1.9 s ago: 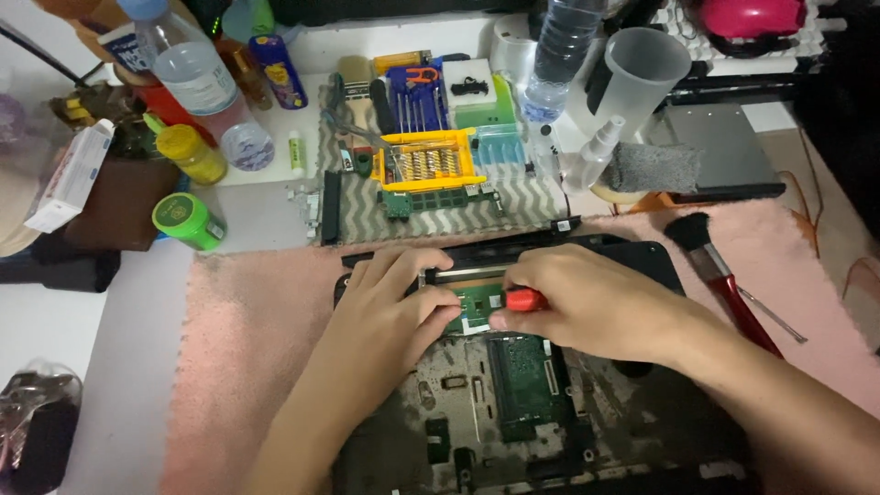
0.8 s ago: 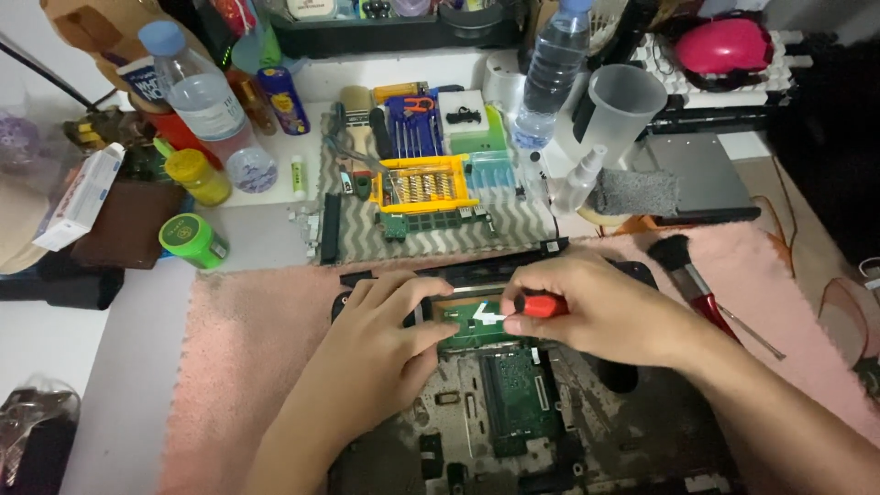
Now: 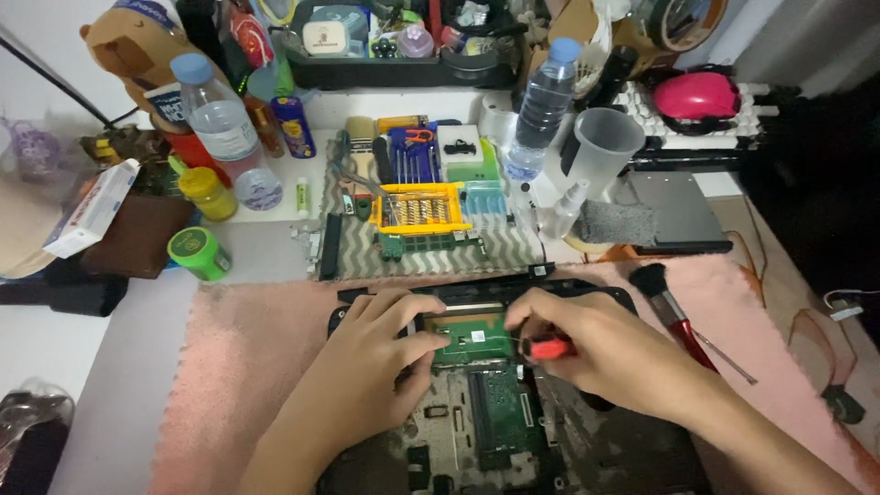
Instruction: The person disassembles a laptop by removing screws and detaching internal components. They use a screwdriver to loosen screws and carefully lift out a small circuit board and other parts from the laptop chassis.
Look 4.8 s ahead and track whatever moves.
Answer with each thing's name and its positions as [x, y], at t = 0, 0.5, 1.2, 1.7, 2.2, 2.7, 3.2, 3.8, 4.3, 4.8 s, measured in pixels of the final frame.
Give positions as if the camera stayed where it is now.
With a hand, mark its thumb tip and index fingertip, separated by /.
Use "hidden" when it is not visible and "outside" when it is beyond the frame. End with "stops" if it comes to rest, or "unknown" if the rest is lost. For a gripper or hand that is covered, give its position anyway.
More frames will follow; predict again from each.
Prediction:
red-handled screwdriver: [546, 348] [539, 390] [647, 297] [614, 373] [577, 392] [573, 397] [580, 393] [595, 375] [634, 428] [621, 448]
white ribbon cable: [514, 344] [491, 369] [608, 286] [561, 377] [524, 391] [550, 403] [557, 407] [552, 402] [541, 413] [532, 403]
left hand: [429, 358]/[446, 347] [429, 368]/[448, 348] [441, 376]/[451, 356] [505, 363]/[509, 353] [511, 379]/[522, 364] [515, 381]/[522, 368] [521, 399]/[520, 386] [518, 393]/[525, 387] [527, 406]/[528, 389] [518, 395]/[514, 385]
right hand: [544, 368]/[509, 331] [535, 406]/[521, 352] [578, 308]/[586, 297] [543, 390]/[545, 371] [521, 393]/[516, 385] [524, 411]/[510, 376] [527, 405]/[519, 381] [531, 373]/[525, 361] [560, 423]/[553, 403] [561, 442]/[531, 400]

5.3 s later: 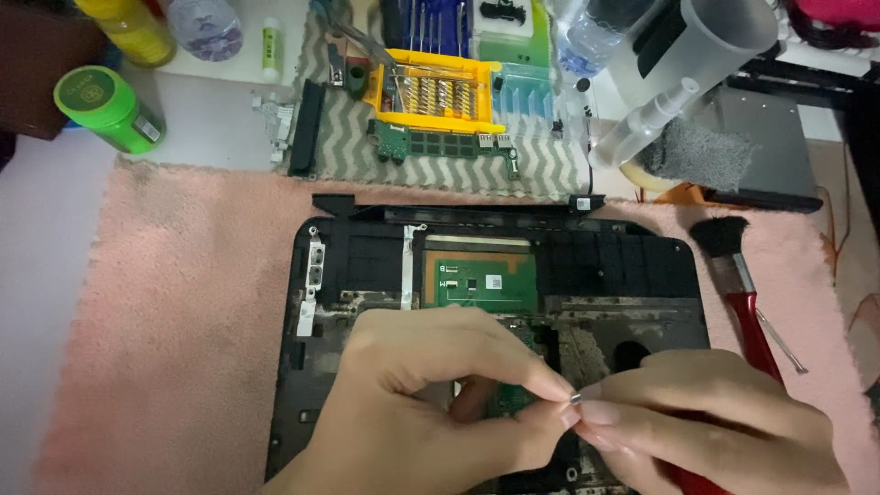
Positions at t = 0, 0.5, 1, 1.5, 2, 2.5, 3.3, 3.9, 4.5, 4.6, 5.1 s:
red-handled screwdriver: [694, 483] [694, 482] [684, 484] hidden hidden hidden hidden [713, 458] [679, 423] [678, 421] [663, 420]
white ribbon cable: [576, 400] [577, 402] [574, 399] [572, 394] [568, 393] [568, 394] [566, 379] [579, 402] [556, 433] [553, 434] [557, 451]
left hand: [567, 397]/[570, 385] [573, 402]/[571, 392] [567, 398]/[570, 382] [567, 396]/[564, 385] [564, 399]/[563, 383] [567, 398]/[565, 398] [569, 389]/[576, 362] [564, 383]/[580, 356] [548, 417]/[548, 421] [542, 423]/[543, 429] [557, 451]/[555, 457]
right hand: [601, 446]/[579, 393] [600, 436]/[578, 393] [621, 493]/[573, 391] [614, 475]/[570, 381] [609, 479]/[569, 378] [604, 478]/[576, 375] [595, 488]/[556, 377] [597, 433]/[582, 349] [570, 421]/[547, 407] [574, 419]/[549, 408] [563, 433]/[567, 440]

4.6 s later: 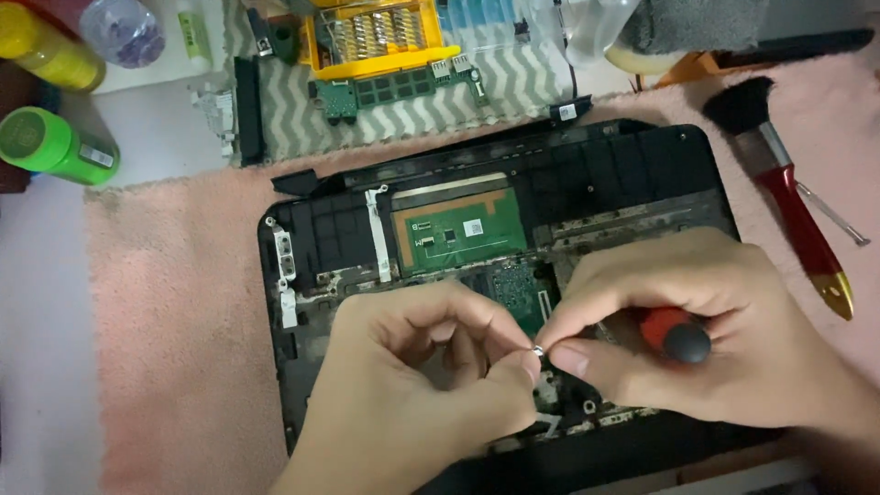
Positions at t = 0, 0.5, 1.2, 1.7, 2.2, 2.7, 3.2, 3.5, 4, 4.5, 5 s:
red-handled screwdriver: [672, 334] [659, 335] [648, 332] [642, 331] [636, 339] [657, 342] [655, 384] [650, 408] [643, 402] [650, 391] [650, 395]
white ribbon cable: [540, 371] [550, 386] [548, 381] [547, 373] [551, 372] [549, 318] [540, 339] [531, 346] [531, 350] [529, 341] [536, 356]
left hand: [532, 360]/[532, 366] [553, 385]/[553, 391] [552, 383]/[548, 386] [549, 383]/[538, 390] [552, 379]/[541, 382] [554, 332]/[552, 330] [524, 337]/[534, 372] [510, 341]/[518, 382] [512, 339]/[519, 370] [500, 342]/[502, 390] [518, 353]/[504, 398]
right hand: [555, 353]/[530, 346] [551, 368]/[556, 374] [548, 366]/[550, 370] [552, 364]/[553, 370] [551, 369]/[560, 370] [570, 317]/[581, 317] [560, 356]/[553, 338] [547, 364]/[545, 360] [546, 364]/[542, 358] [558, 357]/[538, 343] [555, 367]/[542, 352]

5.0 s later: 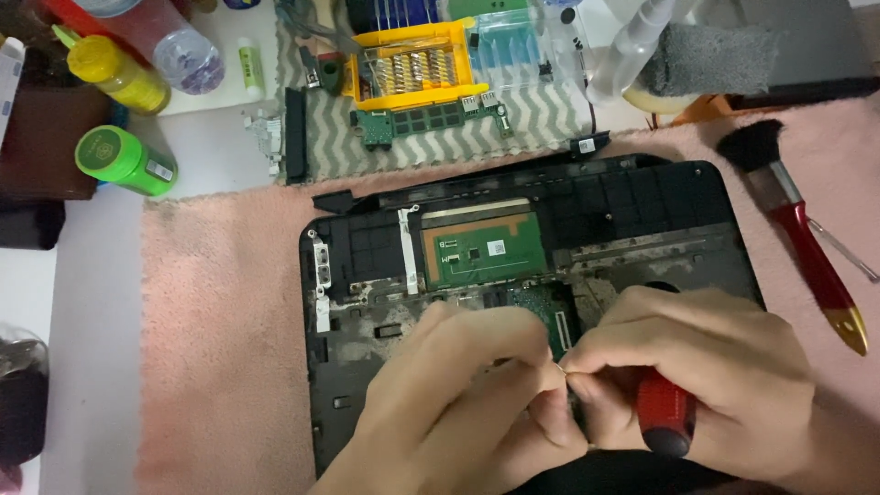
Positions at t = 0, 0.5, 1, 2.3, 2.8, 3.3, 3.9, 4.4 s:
red-handled screwdriver: [665, 410] [677, 399] [676, 409] [685, 409] [685, 432] [692, 382] [685, 399] [686, 387]
white ribbon cable: [558, 367] [557, 360] [564, 366] [574, 353] [561, 367] [581, 360] [554, 368] [528, 393]
left hand: [544, 362]/[530, 402] [555, 366]/[537, 384] [563, 380]/[523, 406] [600, 365]/[586, 362] [586, 342]/[587, 367] [573, 371]/[568, 342] [587, 353]/[577, 352] [574, 353]/[561, 361]
right hand: [575, 381]/[563, 366] [586, 375]/[552, 351] [577, 383]/[563, 363] [589, 379]/[587, 352] [586, 395]/[580, 370] [588, 363]/[586, 354] stops

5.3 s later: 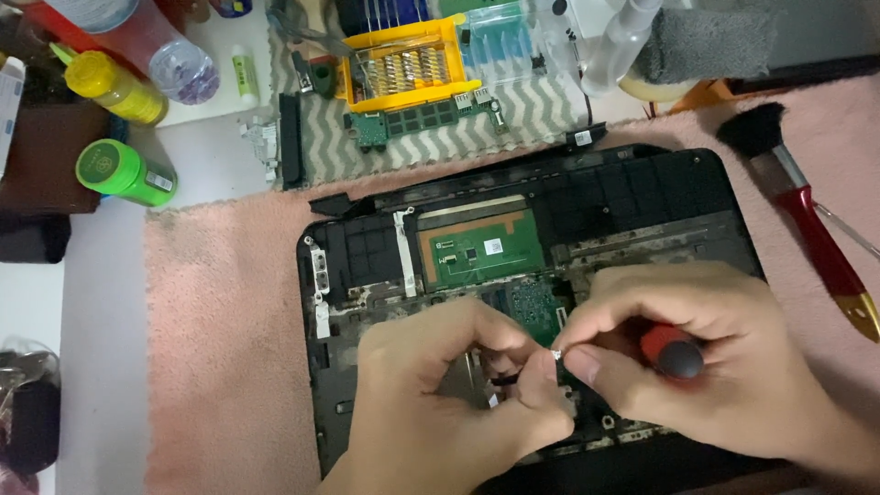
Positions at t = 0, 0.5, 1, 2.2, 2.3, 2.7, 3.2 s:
red-handled screwdriver: [670, 349] [659, 361] [688, 332] [653, 339] [639, 352] [656, 319] [652, 327]
white ribbon cable: [520, 375] [523, 388] [501, 365] [536, 358] [537, 362] [536, 349] [491, 328]
left hand: [544, 366]/[516, 376] [555, 374]/[532, 385] [546, 337]/[541, 359] [522, 292]/[536, 297] [533, 302]/[545, 307] [520, 297]/[521, 303] [531, 309]/[506, 317]
right hand: [564, 353]/[556, 363] [573, 360]/[581, 370] [576, 341]/[557, 336] [550, 360]/[539, 311] [543, 367]/[531, 337] [561, 320]/[552, 303] [554, 319]/[546, 299]

